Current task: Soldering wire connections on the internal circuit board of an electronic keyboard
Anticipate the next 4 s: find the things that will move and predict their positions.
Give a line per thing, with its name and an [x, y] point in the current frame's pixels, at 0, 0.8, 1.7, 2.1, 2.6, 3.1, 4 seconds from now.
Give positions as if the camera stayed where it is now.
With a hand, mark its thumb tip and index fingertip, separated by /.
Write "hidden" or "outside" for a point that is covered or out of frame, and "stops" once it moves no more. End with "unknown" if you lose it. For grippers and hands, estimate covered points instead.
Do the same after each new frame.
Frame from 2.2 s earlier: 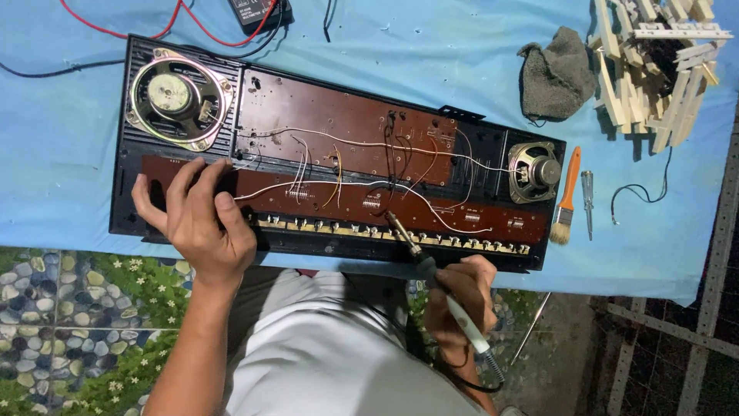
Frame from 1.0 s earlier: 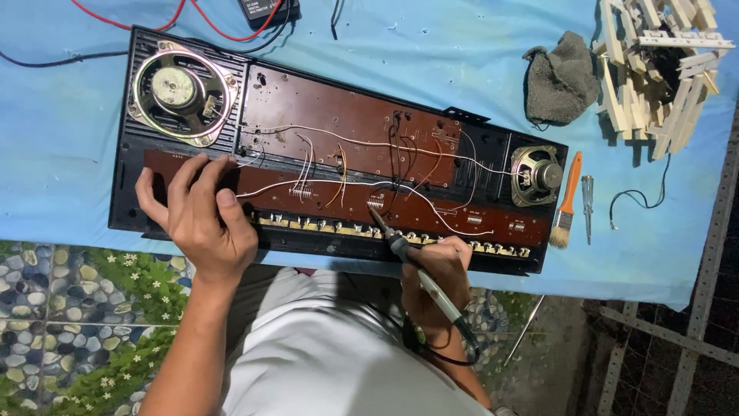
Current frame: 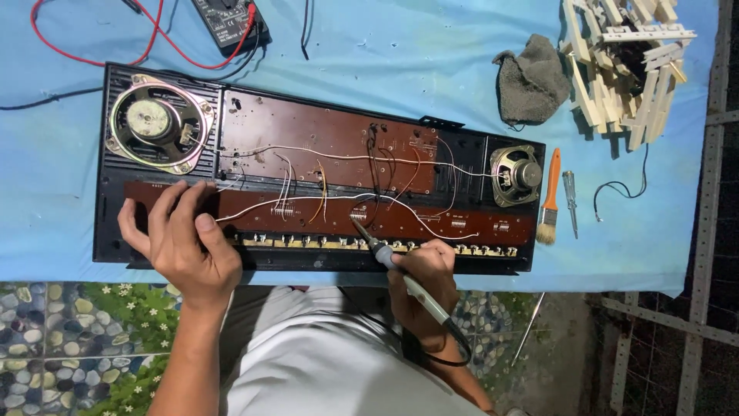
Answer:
white and gray soldering iron: [406, 280] [404, 276] [405, 275] [406, 275] [406, 273] [466, 243] [463, 199]
right hand: [389, 268]/[393, 260] [385, 270]/[392, 259] [386, 271]/[394, 260] [386, 272]/[396, 264] [391, 273]/[394, 263] [457, 224]/[460, 217] [452, 186]/[453, 184]

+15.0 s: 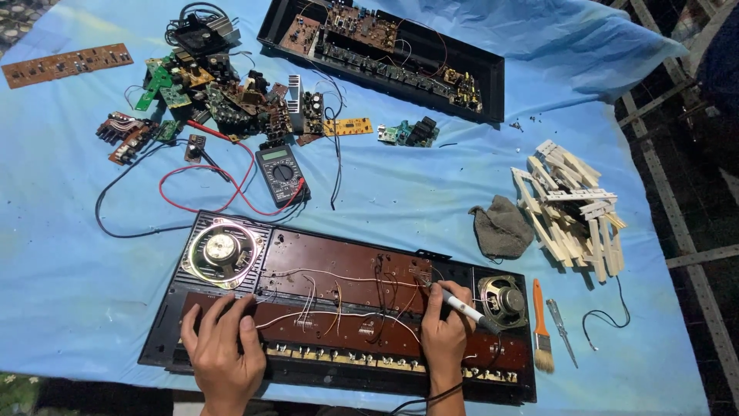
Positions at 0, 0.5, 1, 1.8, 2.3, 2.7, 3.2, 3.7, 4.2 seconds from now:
white and gray soldering iron: [451, 302] [452, 303] [453, 311] [455, 383] [449, 380] stops
right hand: [434, 288]/[439, 285] [435, 289]/[440, 287] [438, 294]/[442, 290] [430, 363]/[434, 352] [427, 357]/[430, 352] stops

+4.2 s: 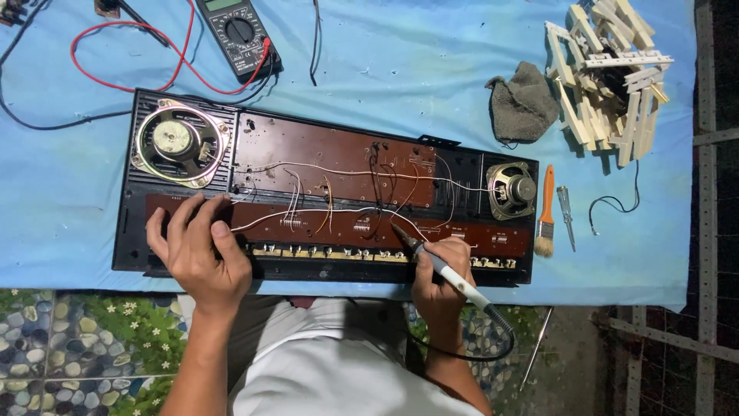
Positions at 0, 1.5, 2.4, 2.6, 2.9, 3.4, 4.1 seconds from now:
white and gray soldering iron: [445, 272] [444, 259] stops

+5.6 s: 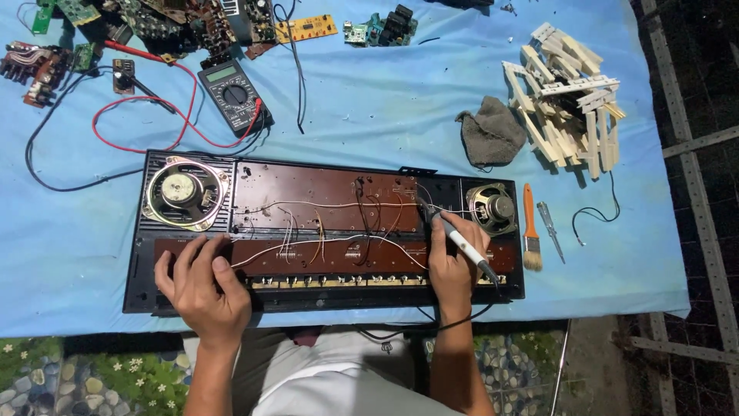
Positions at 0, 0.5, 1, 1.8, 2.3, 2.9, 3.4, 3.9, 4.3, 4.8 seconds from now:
white and gray soldering iron: [454, 236] [450, 229] [447, 224] [445, 217] stops
right hand: [435, 222]/[441, 214] [431, 216]/[438, 208] [427, 211]/[435, 205] [428, 210]/[432, 201] [435, 210]/[446, 206] stops

